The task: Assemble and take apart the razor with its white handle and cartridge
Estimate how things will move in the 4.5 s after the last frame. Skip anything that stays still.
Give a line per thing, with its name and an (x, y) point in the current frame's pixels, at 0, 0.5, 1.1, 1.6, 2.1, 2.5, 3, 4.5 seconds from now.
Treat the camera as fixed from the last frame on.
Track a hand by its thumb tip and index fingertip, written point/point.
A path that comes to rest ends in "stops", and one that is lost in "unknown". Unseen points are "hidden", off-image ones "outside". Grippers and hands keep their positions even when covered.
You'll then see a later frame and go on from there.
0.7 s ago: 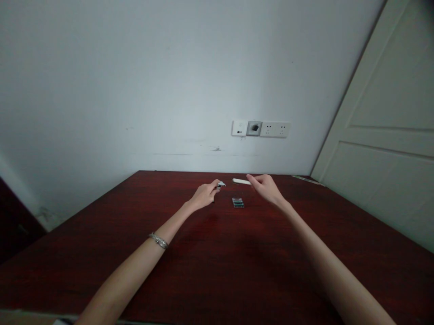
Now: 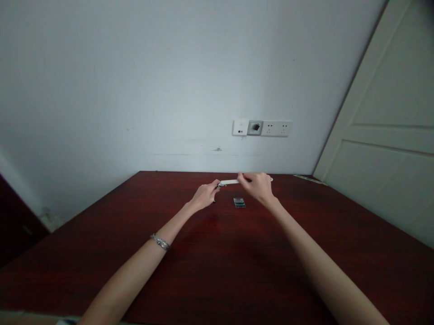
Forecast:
white toothbrush with dark bristles: (245, 181) (243, 183) (244, 183) (244, 183) (246, 183) (246, 181) (245, 182) (234, 197)
right hand: (241, 173)/(246, 184) (240, 176)/(245, 188) (240, 176)/(244, 189) (241, 176)/(246, 189) (244, 175)/(250, 188) (243, 175)/(249, 187) (242, 175)/(248, 187) (231, 187)/(228, 193)

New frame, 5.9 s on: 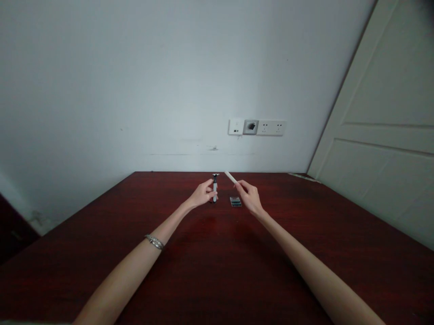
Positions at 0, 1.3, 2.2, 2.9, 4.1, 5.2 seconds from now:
white toothbrush with dark bristles: (239, 187) (238, 187) (236, 190) (241, 189) (230, 195) (226, 199)
right hand: (236, 184)/(234, 189) (236, 187)/(233, 188) (231, 186)/(236, 198) (237, 184)/(241, 194) (226, 188)/(221, 189) (222, 191)/(218, 194)

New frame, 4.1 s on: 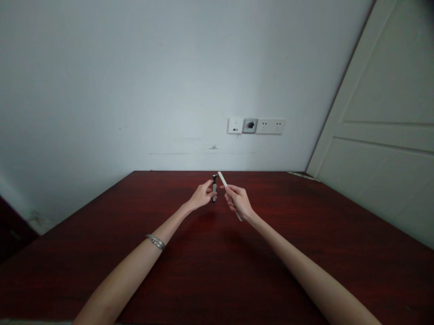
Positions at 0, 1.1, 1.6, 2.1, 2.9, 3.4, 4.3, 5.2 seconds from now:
white toothbrush with dark bristles: (229, 194) (225, 198) (241, 188) (242, 191) (243, 189) (242, 188) (234, 189) (232, 192)
left hand: (217, 194)/(218, 188) (217, 192)/(219, 185) (211, 189)/(218, 186) (210, 189)/(218, 185) (210, 188)/(217, 185) (221, 200)/(225, 190) (219, 194)/(219, 186) (219, 195)/(220, 182)
right hand: (225, 187)/(220, 188) (222, 191)/(217, 193) (236, 182)/(242, 196) (232, 187)/(236, 196) (232, 185)/(236, 192) (232, 184)/(235, 190) (232, 182)/(231, 184) (230, 184)/(226, 180)

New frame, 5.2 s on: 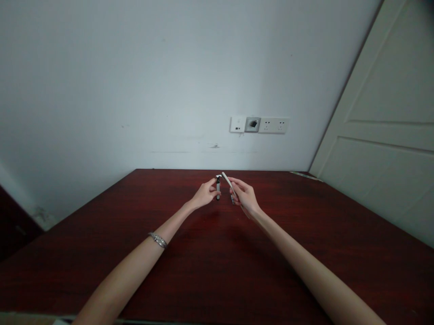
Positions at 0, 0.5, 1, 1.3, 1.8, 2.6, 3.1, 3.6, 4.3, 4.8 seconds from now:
white and black razor handle: (218, 187) (218, 187) (219, 187) (213, 186) (213, 191) (212, 190) (212, 189) (220, 196) (210, 185) (210, 185)
white toothbrush with dark bristles: (234, 191) (236, 188) (236, 187) (240, 184) (235, 195) (241, 194) (241, 193) (242, 191) (245, 189) (243, 196)
left hand: (220, 193)/(222, 181) (222, 194)/(219, 188) (222, 194)/(221, 187) (213, 187)/(217, 183) (209, 187)/(218, 185) (206, 184)/(215, 182) (207, 185)/(215, 182) (221, 201)/(225, 192) (214, 190)/(212, 185) (213, 189)/(212, 184)
right hand: (232, 183)/(228, 179) (234, 183)/(230, 177) (235, 183)/(230, 178) (238, 182)/(234, 179) (228, 195)/(231, 200) (233, 193)/(235, 197) (234, 192)/(235, 197) (232, 188)/(234, 191) (242, 186)/(240, 191) (236, 191)/(233, 189)

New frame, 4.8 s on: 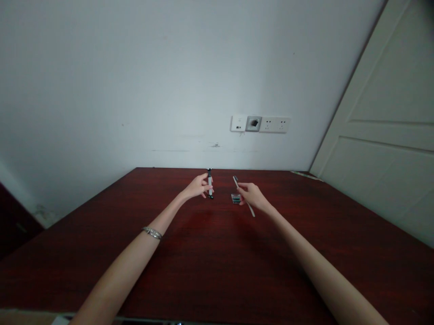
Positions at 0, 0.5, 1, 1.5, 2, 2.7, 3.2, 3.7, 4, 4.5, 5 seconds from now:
white toothbrush with dark bristles: (243, 195) (239, 201) (237, 201) (226, 215) stops
right hand: (237, 189)/(233, 188) (234, 193)/(232, 195) (231, 197)/(228, 198) (224, 215)/(219, 214) (222, 219)/(217, 218) (239, 192)/(237, 193) (238, 197)/(236, 198) (238, 198)/(236, 198) (238, 197)/(237, 199) (238, 195)/(237, 198) (238, 194)/(237, 196)

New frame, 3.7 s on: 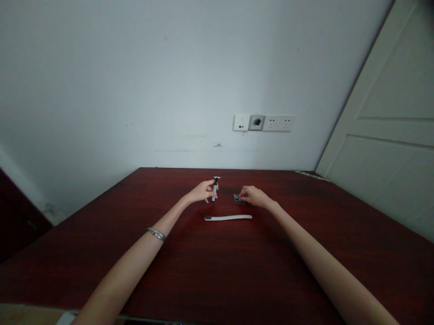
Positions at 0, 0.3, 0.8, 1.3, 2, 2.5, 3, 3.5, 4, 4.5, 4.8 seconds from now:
dark razor cartridge: (239, 199) (239, 198) (239, 198) (238, 196) (228, 190) (228, 190) (227, 191) (226, 190) stops
left hand: (216, 195)/(218, 189) (217, 195)/(218, 189) (218, 193)/(217, 188) (219, 193)/(217, 188) (220, 192)/(218, 189) (222, 190)/(220, 191) (223, 191)/(222, 190) (223, 190)/(221, 190) stops
right hand: (240, 198)/(239, 199) (240, 198)/(239, 199) (240, 196)/(240, 199) (241, 194)/(240, 197) (231, 189)/(230, 192) (230, 187)/(229, 190) (228, 189)/(228, 192) (227, 189)/(225, 190) (231, 191)/(227, 186) stops

